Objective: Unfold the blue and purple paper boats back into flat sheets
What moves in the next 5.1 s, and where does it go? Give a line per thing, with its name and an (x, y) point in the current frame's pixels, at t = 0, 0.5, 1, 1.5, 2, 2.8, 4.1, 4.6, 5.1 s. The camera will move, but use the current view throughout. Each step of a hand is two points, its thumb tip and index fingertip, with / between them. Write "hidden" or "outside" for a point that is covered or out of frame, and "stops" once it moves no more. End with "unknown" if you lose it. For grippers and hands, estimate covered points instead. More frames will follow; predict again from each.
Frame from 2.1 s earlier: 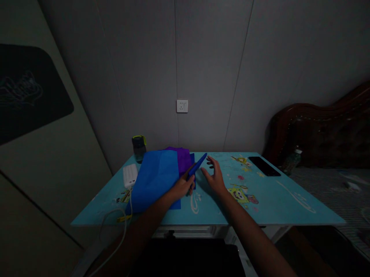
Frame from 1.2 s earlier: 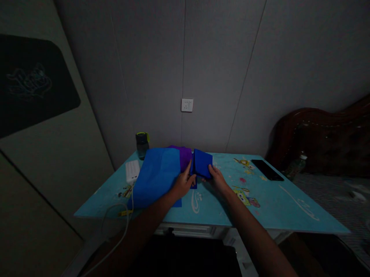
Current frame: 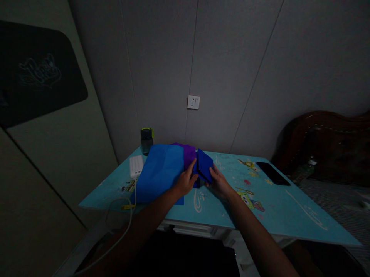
dark blue folded paper: (205, 165) (204, 166) (202, 167) (205, 171) (200, 163) (198, 161) (198, 169) stops
left hand: (197, 174)/(195, 160) (192, 169)/(193, 161) (194, 167)/(195, 175) (199, 171)/(197, 179) (195, 166)/(196, 173) (189, 161)/(194, 169) (191, 174)/(194, 165) stops
right hand: (208, 169)/(206, 162) (206, 170)/(213, 158) (204, 173)/(215, 157) (220, 164)/(212, 168) (208, 169)/(205, 169) (208, 171)/(206, 164) (204, 176)/(203, 168) (203, 179)/(200, 168) (204, 178)/(200, 167)

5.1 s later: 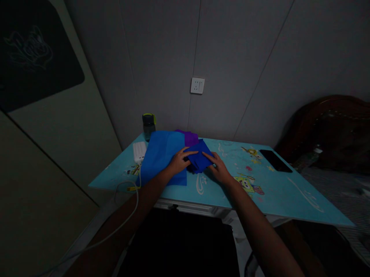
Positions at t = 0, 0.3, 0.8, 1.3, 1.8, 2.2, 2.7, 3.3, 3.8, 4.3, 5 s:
dark blue folded paper: (201, 155) (201, 157) (200, 155) (201, 159) (200, 155) (201, 156) (202, 158) (202, 160) (200, 157) (200, 157) (198, 166)
left hand: (192, 160)/(197, 152) (193, 161)/(197, 152) (192, 159)/(195, 146) (194, 165)/(197, 153) (193, 160)/(196, 151) (195, 159)/(196, 151) (194, 156)/(196, 153) (195, 156)/(193, 145) (192, 152)/(190, 143) (193, 154)/(191, 145) (197, 158)/(195, 153)
right hand: (207, 163)/(203, 153) (207, 165)/(202, 155) (205, 164)/(205, 152) (209, 161)/(205, 156) (207, 163)/(204, 154) (209, 161)/(204, 157) (212, 157)/(211, 164) (211, 156)/(211, 163) (214, 154)/(214, 159) (214, 154)/(211, 149) (206, 162)/(204, 158)

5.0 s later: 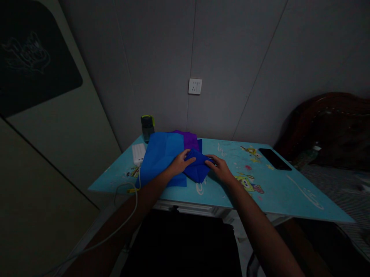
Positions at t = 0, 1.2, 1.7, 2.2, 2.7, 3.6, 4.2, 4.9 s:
dark blue folded paper: (198, 166) (198, 167) (202, 158) (202, 155) (206, 157) (202, 162) stops
left hand: (196, 158)/(195, 153) (197, 159)/(195, 155) (195, 158)/(195, 154) (191, 158)/(198, 156) (196, 163)/(202, 161) (196, 156)/(196, 153) (198, 161)/(200, 158) (196, 161)/(197, 155)
right hand: (205, 162)/(204, 158) (207, 160)/(206, 167) (203, 164)/(203, 167) (212, 157)/(211, 148) (210, 157)/(207, 151) (205, 161)/(204, 159) (209, 159)/(206, 157) (210, 161)/(207, 157)

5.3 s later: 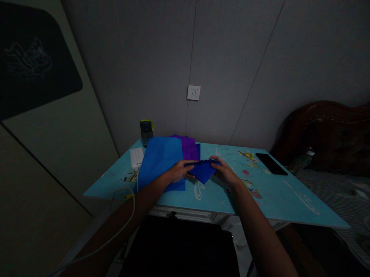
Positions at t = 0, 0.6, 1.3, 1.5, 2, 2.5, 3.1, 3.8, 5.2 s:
dark blue folded paper: (203, 170) (203, 171) (207, 170) (206, 170) (207, 166) (207, 166) (207, 165) (205, 162) (201, 161)
left hand: (195, 167)/(198, 162) (193, 169)/(200, 165) (200, 173)/(203, 171) (202, 176)/(203, 174) (202, 173)/(200, 176) (202, 173)/(200, 176) (202, 172)/(200, 175) (201, 169)/(201, 174) (197, 163)/(196, 166)
right hand: (211, 165)/(210, 160) (212, 166)/(214, 167) (212, 165)/(216, 170) (212, 166)/(217, 170) (218, 158)/(218, 156) (219, 158)/(209, 159) (209, 163)/(206, 161) (206, 165)/(205, 168) (203, 169)/(201, 175)

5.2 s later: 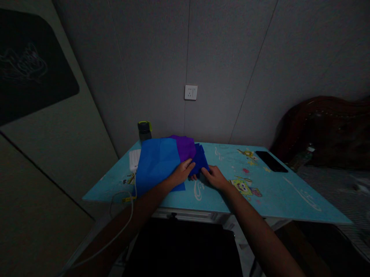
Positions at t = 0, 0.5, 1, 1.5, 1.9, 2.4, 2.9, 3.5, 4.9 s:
left hand: (195, 164)/(195, 167) (195, 163)/(195, 159) (197, 167)/(193, 159) (198, 169)/(196, 162) (198, 170)/(196, 164) (199, 172)/(197, 165) (195, 167)/(194, 165) (194, 164)/(194, 163) (196, 169)/(192, 160)
right hand: (201, 169)/(200, 175) (202, 167)/(205, 177) (205, 169)/(204, 176) (203, 166)/(202, 167) (202, 168)/(198, 164) (205, 167)/(202, 165) (207, 165)/(205, 161) (207, 166)/(205, 156) (206, 165)/(211, 165)

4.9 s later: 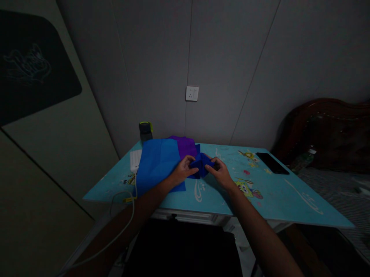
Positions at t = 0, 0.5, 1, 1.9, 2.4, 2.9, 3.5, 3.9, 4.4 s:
dark blue folded paper: (202, 164) (201, 164) (199, 166) (198, 167) (199, 164) (200, 174) (201, 174) (202, 173) (204, 172)
left hand: (197, 170)/(193, 161) (198, 167)/(196, 158) (193, 160)/(190, 159) (194, 160)/(194, 162) (199, 168)/(198, 165) (200, 174)/(199, 166) (200, 173)/(199, 166) (198, 170)/(196, 164) (199, 169)/(196, 165)
right hand: (207, 166)/(212, 166) (203, 168)/(207, 158) (202, 167)/(201, 162) (205, 165)/(203, 166) (207, 163)/(204, 163) (201, 170)/(200, 167) (202, 167)/(203, 170) (206, 164)/(206, 168) (215, 161)/(212, 163)

